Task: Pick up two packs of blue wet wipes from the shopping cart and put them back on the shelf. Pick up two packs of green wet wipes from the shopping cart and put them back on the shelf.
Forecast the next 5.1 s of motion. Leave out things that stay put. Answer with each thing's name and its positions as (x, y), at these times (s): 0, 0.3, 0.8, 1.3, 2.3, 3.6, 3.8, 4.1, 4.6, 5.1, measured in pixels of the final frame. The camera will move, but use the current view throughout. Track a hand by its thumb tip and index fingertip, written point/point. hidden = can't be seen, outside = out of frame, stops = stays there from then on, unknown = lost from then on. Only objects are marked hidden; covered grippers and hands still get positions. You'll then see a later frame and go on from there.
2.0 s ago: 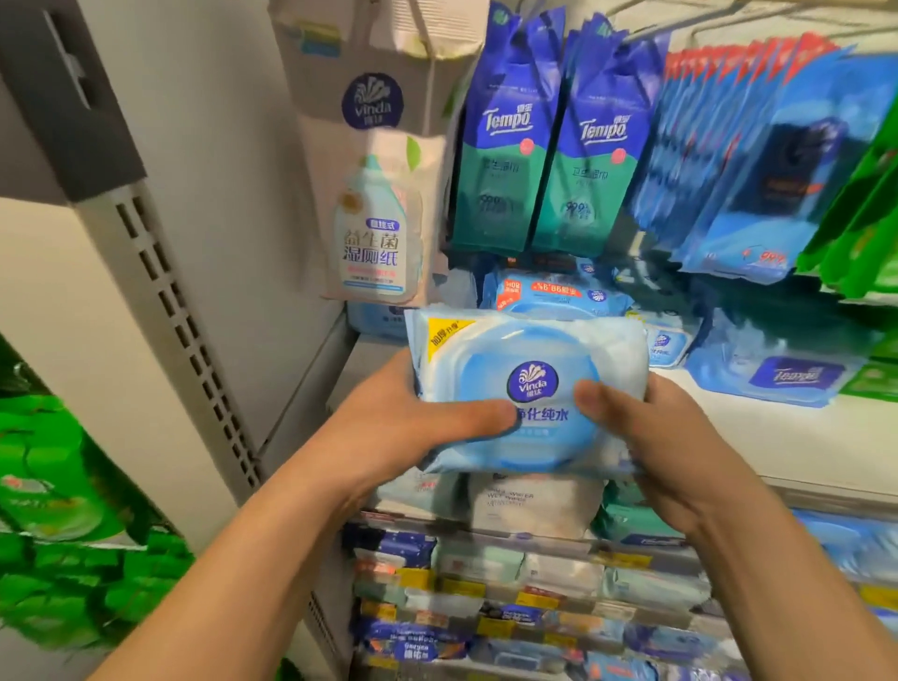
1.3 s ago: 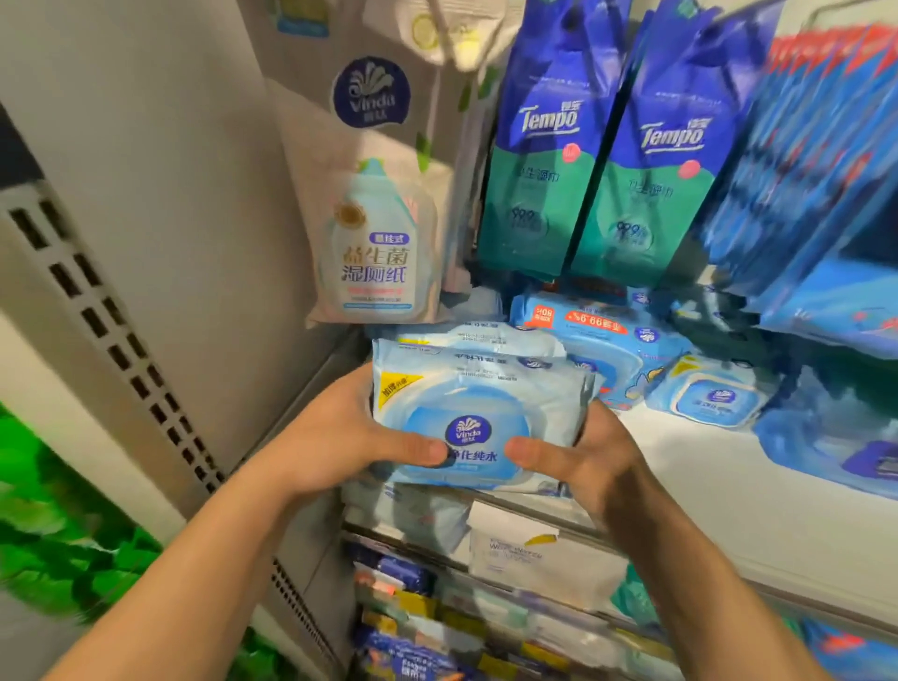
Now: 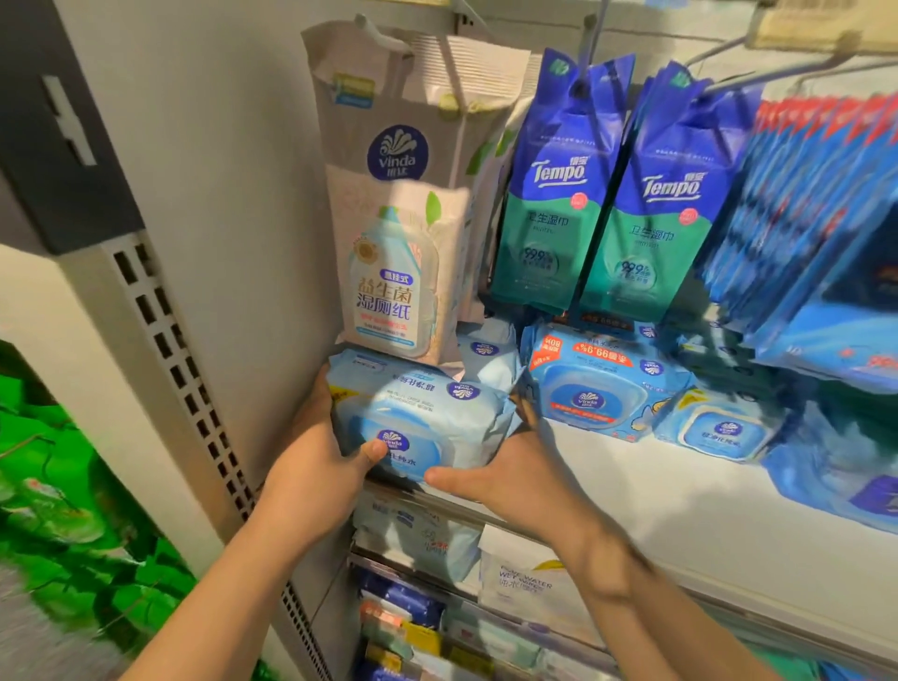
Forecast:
left hand: (389, 437)/(357, 392) (381, 433)/(337, 438) (390, 431)/(345, 453) (385, 476)/(347, 437) outside unknown
right hand: (423, 481)/(451, 405) (481, 395)/(492, 369) (486, 379)/(448, 395) (490, 466)/(488, 464) outside unknown

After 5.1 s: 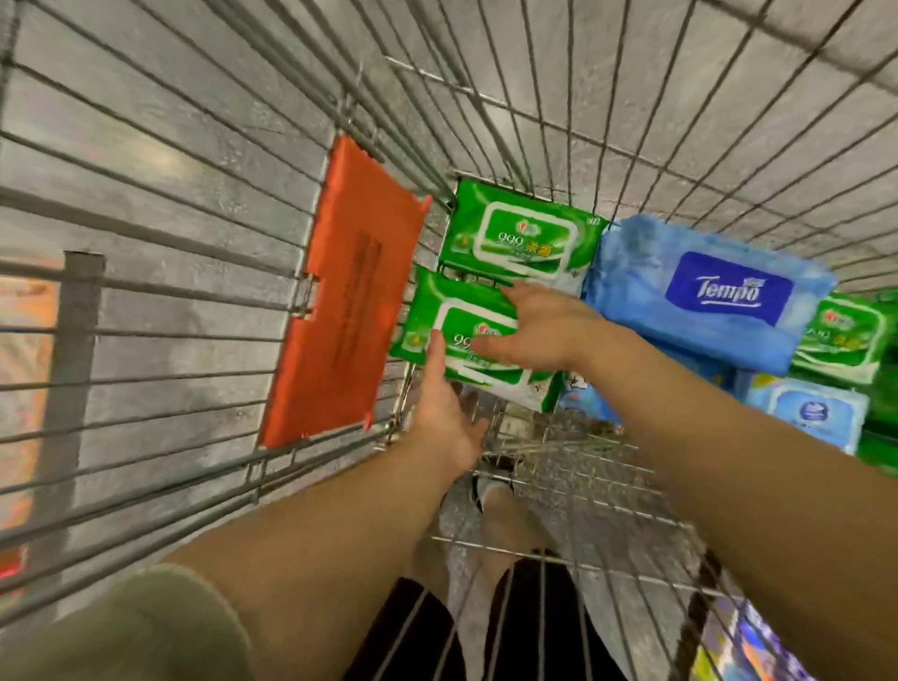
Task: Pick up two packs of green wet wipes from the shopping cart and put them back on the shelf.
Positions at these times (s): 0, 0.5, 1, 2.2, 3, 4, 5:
green wet wipe packs: (474, 340) (471, 365) (475, 360) hidden hidden hidden hidden
left hand: (443, 327)/(469, 356) (407, 334)/(481, 333) (397, 333)/(468, 328) unknown
right hand: (467, 339)/(500, 283) (463, 369)/(503, 308) (455, 350)/(486, 306) unknown

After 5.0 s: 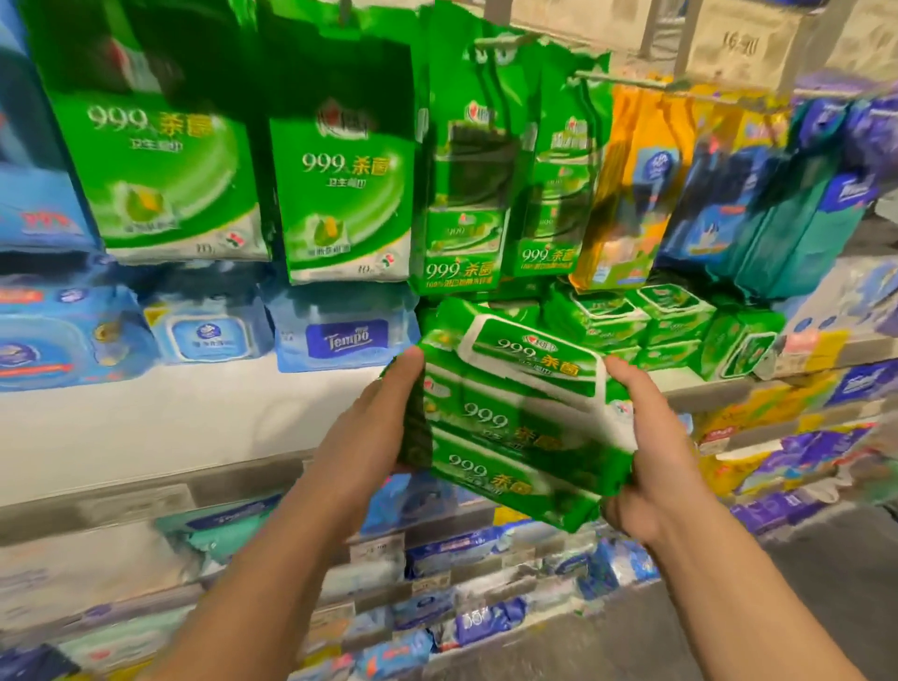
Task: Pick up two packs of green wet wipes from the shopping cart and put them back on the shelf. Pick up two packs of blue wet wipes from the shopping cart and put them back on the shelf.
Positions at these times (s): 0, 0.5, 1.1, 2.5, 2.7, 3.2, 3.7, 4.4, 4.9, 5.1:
green wet wipe packs: (519, 414) (484, 395) (464, 372) (473, 355) (469, 350) (475, 345) (463, 335) (463, 335) hidden hidden
left hand: (420, 334)/(441, 378) (440, 330)/(495, 382) (437, 329)/(452, 361) (465, 377)/(440, 354) (468, 373)/(439, 352) (487, 342)/(506, 351) (506, 373)/(474, 369) outside unknown
right hand: (603, 348)/(545, 376) (598, 298)/(549, 330) (570, 290)/(539, 306) (538, 353)/(572, 294) (534, 350)/(565, 291) (535, 350)/(531, 359) (516, 369)/(502, 365) (220, 670)/(246, 585) unknown

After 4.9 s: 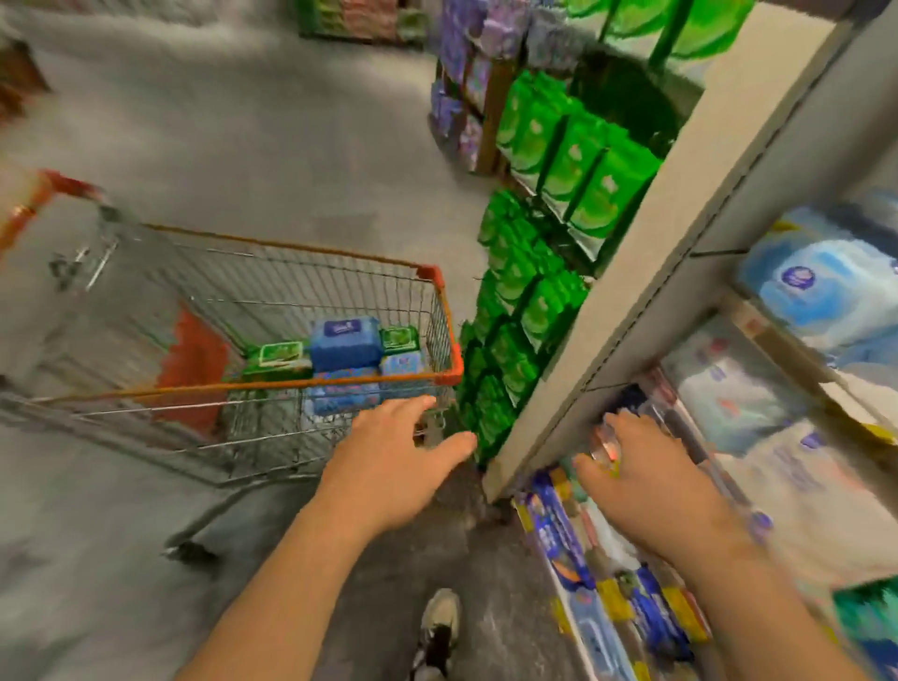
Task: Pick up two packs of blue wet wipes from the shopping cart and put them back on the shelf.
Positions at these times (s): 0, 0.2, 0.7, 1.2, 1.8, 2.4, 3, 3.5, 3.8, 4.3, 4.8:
blue Tempo wet wipe pack: (345, 334) (345, 334) (345, 334) (345, 334) (345, 334) (345, 333) (344, 333) (334, 344) (333, 361) (331, 350) (331, 346)
left hand: (475, 432)/(437, 392) (400, 373)/(368, 351) (315, 276)/(294, 275) (255, 244)/(253, 258) (297, 292)/(299, 305) (335, 327)/(330, 336) (334, 317)/(316, 339) (324, 340)/(316, 343) (325, 355)/(310, 364) (326, 346)/(315, 354) (310, 335)/(323, 347)
right hand: (580, 458)/(604, 434) (487, 383)/(515, 349) (388, 298)/(404, 284) (337, 270)/(360, 259) (351, 305)/(377, 310) (348, 329)/(365, 334) (342, 331)/(367, 332) (338, 346)/(357, 336) (345, 364)/(357, 348) (342, 342)/(349, 341) (338, 331)/(346, 346)

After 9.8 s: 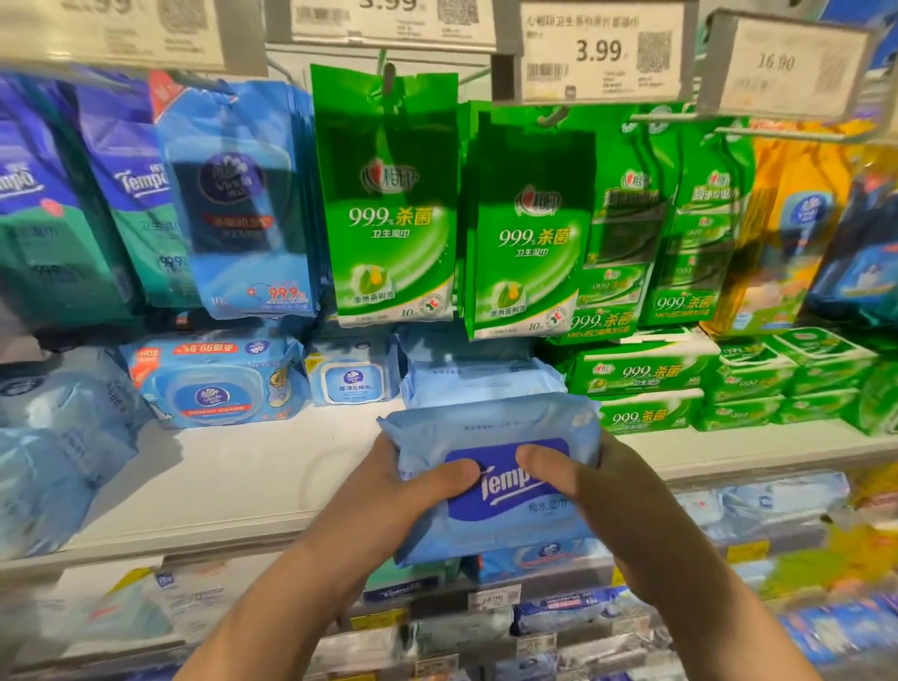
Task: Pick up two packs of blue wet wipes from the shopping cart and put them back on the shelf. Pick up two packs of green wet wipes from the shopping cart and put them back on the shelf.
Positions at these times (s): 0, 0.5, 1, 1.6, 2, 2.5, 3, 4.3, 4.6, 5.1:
blue Tempo wet wipe pack: (494, 477) (434, 434) (447, 393) (461, 380) (475, 374) (479, 376) (464, 366) stops
blue Tempo wet wipe pack: (481, 383) (481, 383) (481, 383) (481, 383) (481, 383) (486, 438) (476, 431) stops
left hand: (493, 477)/(469, 431) (394, 397)/(423, 420) (393, 358)/(427, 372) (416, 340)/(417, 351) (436, 363)/(431, 349) (476, 465)/(453, 402) (451, 413)/(366, 354) (431, 534)/(369, 481) outside/(252, 595) unknown
right hand: (518, 458)/(518, 443) (469, 401)/(497, 386) (476, 403)/(512, 360) (506, 384)/(524, 368) (520, 369)/(530, 376) (519, 425)/(555, 404) (519, 418)/(562, 378) (526, 503)/(525, 455) (460, 607)/(467, 520) outside

